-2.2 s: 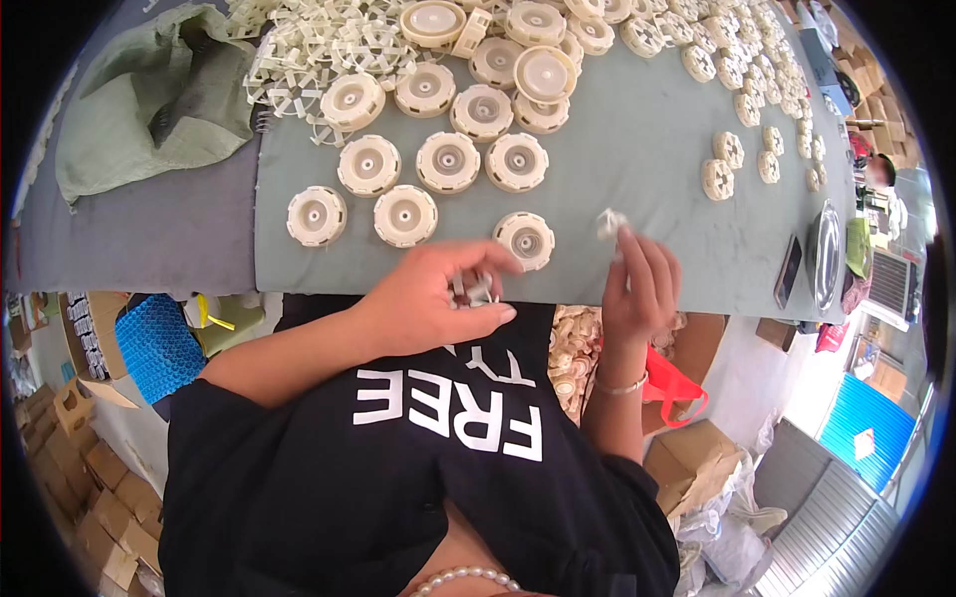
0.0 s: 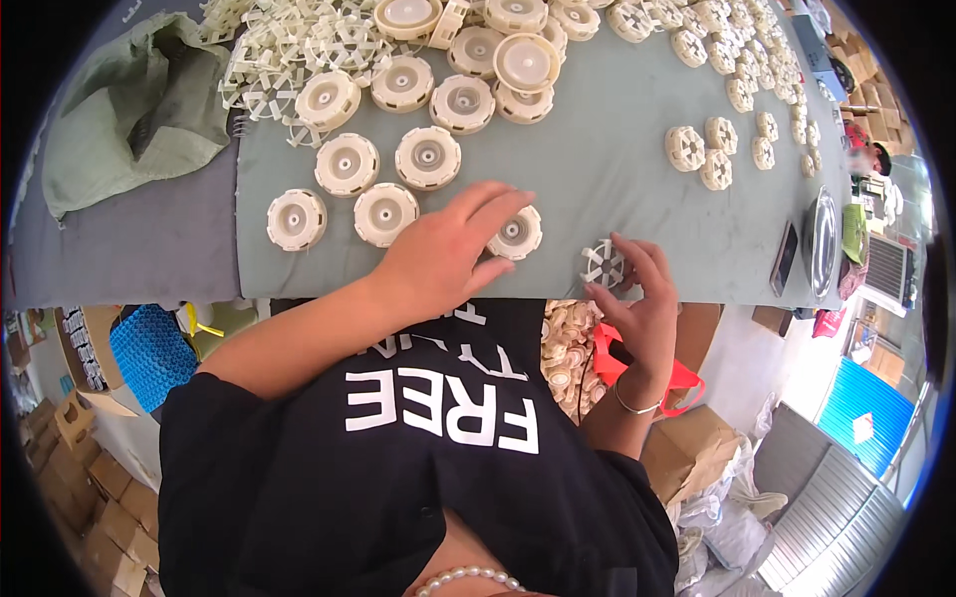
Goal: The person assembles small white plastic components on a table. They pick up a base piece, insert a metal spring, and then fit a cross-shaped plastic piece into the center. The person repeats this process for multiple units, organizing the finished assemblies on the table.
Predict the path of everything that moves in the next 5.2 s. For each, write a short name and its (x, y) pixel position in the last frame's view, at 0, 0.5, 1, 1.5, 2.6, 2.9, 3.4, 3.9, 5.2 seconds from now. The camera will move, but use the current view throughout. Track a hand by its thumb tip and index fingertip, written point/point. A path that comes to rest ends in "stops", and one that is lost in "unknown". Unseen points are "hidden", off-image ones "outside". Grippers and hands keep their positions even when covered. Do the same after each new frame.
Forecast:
round cream plastic base: (514, 231) (516, 236) (665, 159) stops
round cream plastic base: (427, 157) (427, 157) (427, 157) (427, 157) (427, 150) (446, 172) (509, 238) (522, 245) (709, 186)
white spoked plastic insert: (603, 264) (516, 236) (666, 158) stops
white spoked plastic insert: hidden hidden hidden (258, 121) (582, 191) (604, 193) (619, 185) (578, 235) (709, 186)
white spoked plastic insert: hidden hidden hidden hidden (616, 174) (636, 172) (652, 187) (612, 188) (612, 188)
left hand: (504, 275)/(525, 200) (507, 250)/(517, 195) (300, 142)/(295, 118) (240, 126)/(254, 130) (435, 191)/(415, 126) (434, 204)/(446, 143) (504, 278)/(515, 211) (513, 259)/(521, 228) (480, 144)/(472, 82)
right hand: (589, 290)/(616, 237) (525, 275)/(527, 212) (565, 165)/(566, 144) (287, 169)/(265, 108) (603, 192)/(636, 161) (622, 183)/(655, 158) (641, 208)/(666, 166) (572, 263)/(591, 217) (613, 204)/(641, 171)

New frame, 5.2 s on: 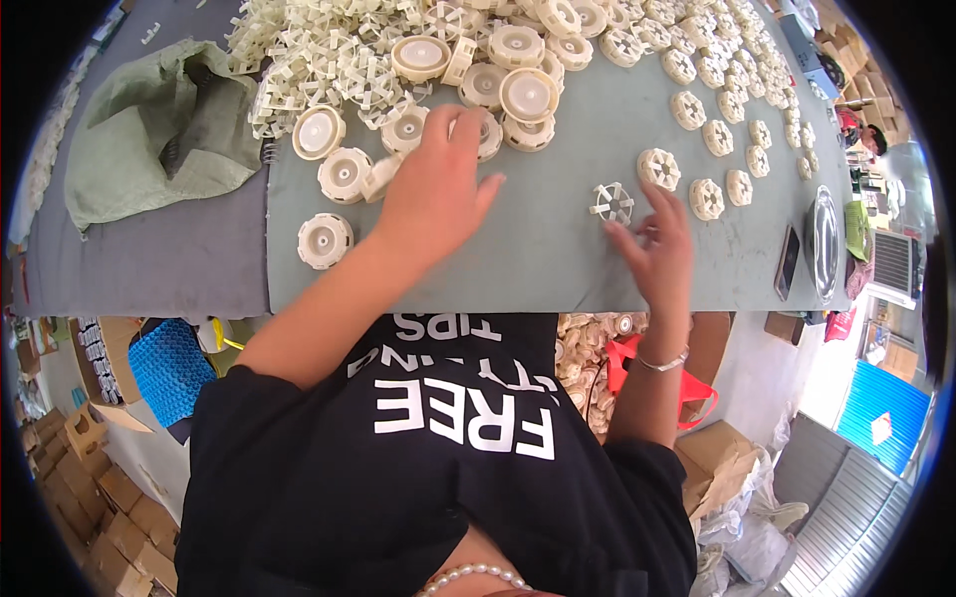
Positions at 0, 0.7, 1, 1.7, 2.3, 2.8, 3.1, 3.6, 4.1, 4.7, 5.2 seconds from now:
round cream plastic base: (481, 136) (493, 249) (490, 248) (510, 254) (717, 209) stops
round cream plastic base: (406, 130) (406, 130) (406, 130) (406, 130) (246, 178) (262, 185) stops
round cream plastic base: (420, 57) (420, 57) (420, 57) (420, 57) (420, 57) (420, 57) (420, 57) (420, 57) (502, 135) (509, 189) (509, 189)
round cream plastic base: hidden hidden hidden hidden hidden hidden hidden hidden hidden (583, 103) (551, 163)
white spoked plastic insert: (611, 204) (556, 248) (495, 245) (506, 250) (714, 206) (714, 206) (714, 206) (714, 206) hidden hidden hidden
white spoked plastic insert: hidden hidden hidden hidden (341, 130) (576, 165) (602, 194) (588, 160) hidden hidden hidden
bunch of metal springs: hidden hidden hidden hidden hidden hidden hidden hidden (185, 138) (209, 161) (163, 102)
left hand: (490, 172)/(480, 116) (489, 276)/(507, 226) (478, 260)/(482, 207) (467, 265)/(476, 216) (258, 194)/(240, 165) (454, 198)/(455, 134) (379, 111)/(372, 64) (170, 132)/(151, 140) (190, 139)/(185, 128) (217, 160)/(204, 151) (146, 80)/(165, 70)
right hand: (615, 222)/(640, 189) (556, 276)/(573, 231) (509, 275)/(511, 225) (534, 272)/(524, 224) (425, 164)/(417, 153) (612, 188)/(601, 177) (634, 195)/(631, 187) (576, 186)/(574, 174) (521, 157)/(526, 137) (557, 119)/(578, 89) (536, 79)/(550, 50)

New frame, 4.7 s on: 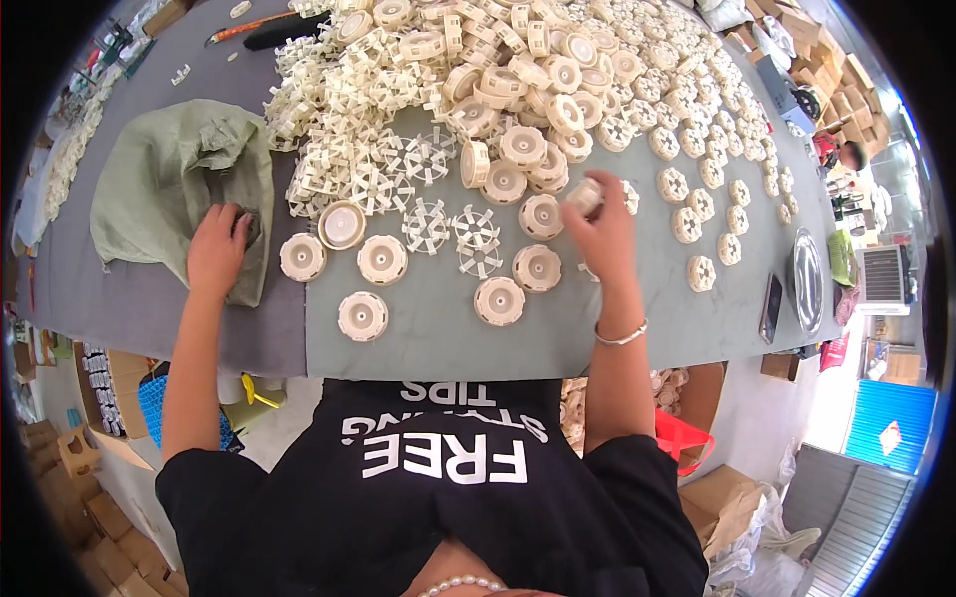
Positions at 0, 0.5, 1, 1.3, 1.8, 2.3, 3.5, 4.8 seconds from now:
round cream plastic base: (584, 197) (608, 295) stops
round cream plastic base: hidden (524, 146) (602, 190) (556, 208) stops
bunch of metal springs: (243, 221) (206, 157) (117, 106) (276, 153) (470, 317) (509, 352) (525, 342) (528, 351)
left hand: (252, 221)/(239, 210) (192, 131)/(208, 123) (96, 112)/(118, 76) (257, 146)/(278, 131) (475, 281)/(495, 301) (522, 344)/(539, 331) (532, 340)/(541, 329) (534, 369)/(541, 336)
right hand: (561, 207)/(579, 177) (544, 172)/(556, 144) (588, 209)/(610, 177) (611, 209)/(637, 182) (549, 222)/(573, 185) (600, 310)/(630, 281) (570, 364)/(586, 350) (544, 370)/(552, 339)

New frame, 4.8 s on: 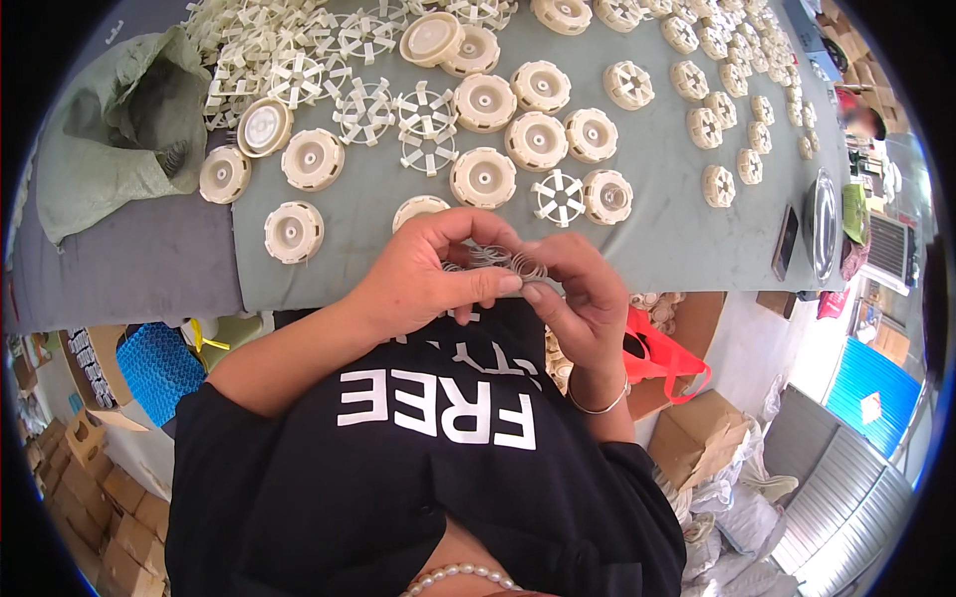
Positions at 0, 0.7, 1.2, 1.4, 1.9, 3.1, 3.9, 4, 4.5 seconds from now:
bunch of metal springs: (500, 264) (473, 231) (421, 186) (473, 208) (486, 221) (417, 189) (463, 231) stops
left hand: (508, 289)/(518, 245) (486, 248)/(492, 210) (449, 201)/(452, 167) (495, 231)/(503, 184) (501, 240)/(512, 213) (426, 203)/(435, 167) (476, 237)/(501, 210) (476, 237)/(500, 209) (460, 209)/(502, 191)
right hand: (522, 288)/(533, 249) (583, 150)/(596, 127) (566, 216)/(574, 176) (522, 219)/(521, 188) (519, 239)/(528, 199) (531, 92)/(534, 71) (502, 114)/(509, 90) (498, 115)/(504, 91) (518, 232)/(517, 178)

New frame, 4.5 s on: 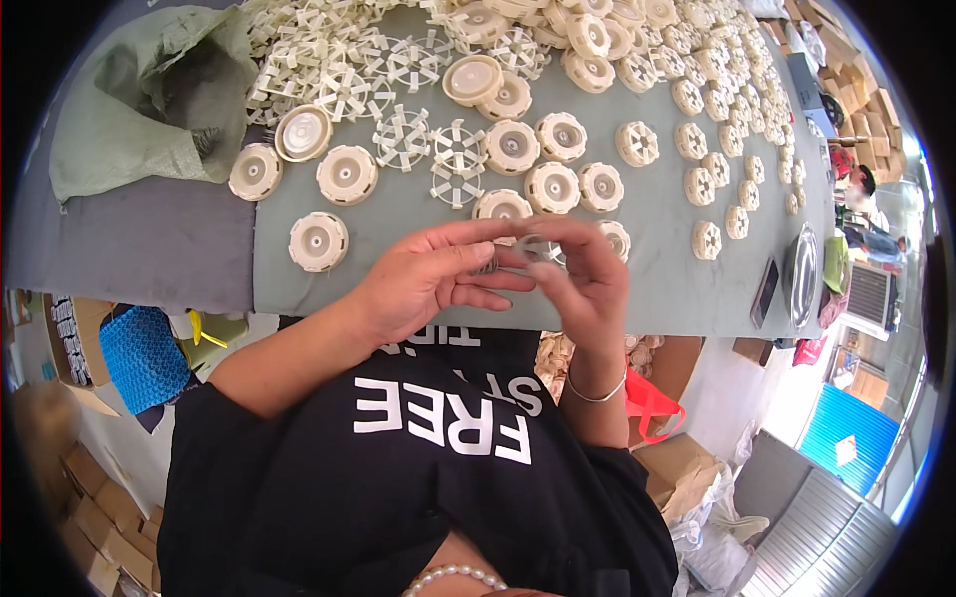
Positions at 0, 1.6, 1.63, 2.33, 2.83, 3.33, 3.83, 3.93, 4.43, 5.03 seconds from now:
round cream plastic base: (445, 265) (445, 265) (445, 265) (420, 237) (402, 218) stops
round cream plastic base: (614, 239) (614, 239) (614, 239) (614, 239) (614, 239) (614, 239) (606, 252) (594, 267) (571, 282) (565, 278)
white spoked plastic insert: (564, 240) (564, 240) (564, 240) hidden hidden (552, 255) (652, 297) (650, 298) (632, 292) (565, 278)
bunch of metal springs: (487, 264) (503, 253) (504, 252) (426, 229) (392, 219) hidden hidden hidden hidden hidden
metal coil spring: hidden (510, 252) (511, 250) (504, 207) stops
left hand: (483, 242)/(518, 230) (485, 259)/(496, 241) (486, 260)/(498, 244) (428, 250)/(445, 210) (396, 234)/(411, 190) (481, 284)/(502, 258) (589, 279)/(611, 238) (576, 285)/(608, 249) (553, 290)/(577, 270) (555, 281)/(581, 249)
right hand: (531, 268)/(537, 221) (511, 268)/(524, 244) (514, 264)/(527, 243) (511, 217)/(521, 207) (514, 219)/(523, 204) (540, 293)/(545, 261) (639, 306)/(661, 283) (641, 310)/(666, 285) (621, 314)/(653, 283) (561, 308)/(584, 268)

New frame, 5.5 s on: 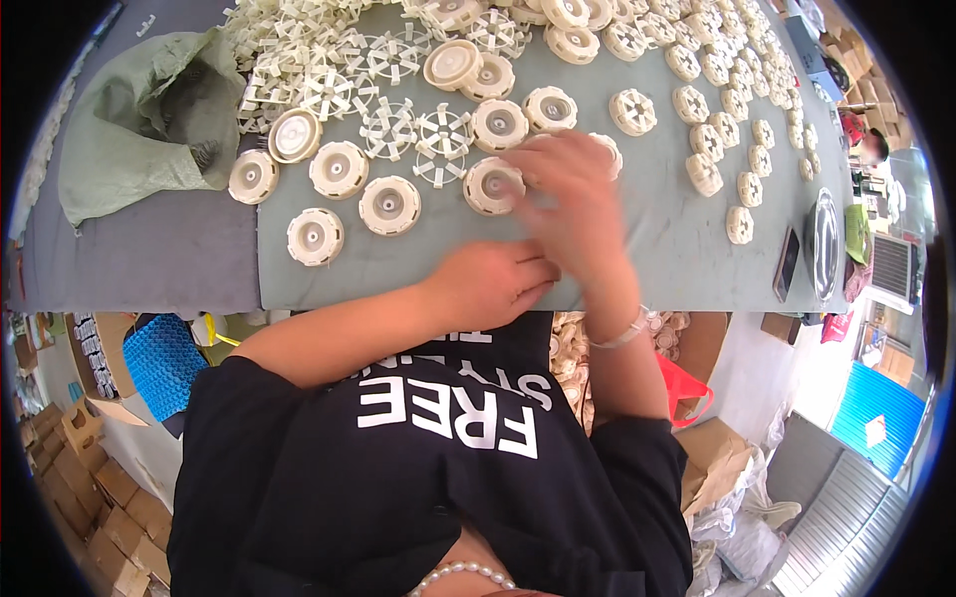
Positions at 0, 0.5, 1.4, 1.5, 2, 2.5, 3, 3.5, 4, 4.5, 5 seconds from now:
round cream plastic base: (605, 155) (605, 155) (567, 261) (566, 260) (566, 258) (562, 256) (700, 176) (700, 176) (700, 176) (700, 176) hidden
round cream plastic base: (546, 161) (546, 161) (546, 161) (546, 161) (546, 161) (546, 161) (552, 165) (559, 249) (555, 246) (669, 170) (669, 123)
white spoked plastic insert: hidden (604, 126) (660, 229) (626, 255) (605, 263) (563, 256) (700, 176) (700, 176) (700, 176) (700, 176) hidden
white spoked plastic insert: hidden (592, 140) (670, 220) (670, 220) (670, 220) (670, 220) (661, 227) (614, 249) (561, 248) (669, 170) (669, 123)
white spoked plastic insert: (387, 128) (387, 128) (387, 128) (387, 128) (387, 128) (387, 128) (387, 128) (387, 128) (387, 128) (387, 128) (386, 92)
left hand: (538, 288)/(545, 274) (526, 271)/(539, 259) (549, 292)/(581, 234) (547, 291)/(577, 229) (556, 285)/(580, 237) (550, 265)/(566, 223) (543, 201)/(554, 148) (554, 287)/(561, 228) (542, 260)/(554, 218) (520, 279)/(534, 245) (494, 252)/(498, 237)
right hand: (516, 187)/(516, 143) (616, 137)/(614, 106) (640, 251)/(671, 225) (611, 276)/(640, 241) (600, 291)/(622, 243) (563, 293)/(571, 237) (643, 245)/(673, 215) (609, 276)/(629, 235) (564, 280)/(575, 230) (660, 201)/(681, 167) (421, 108)/(410, 92)

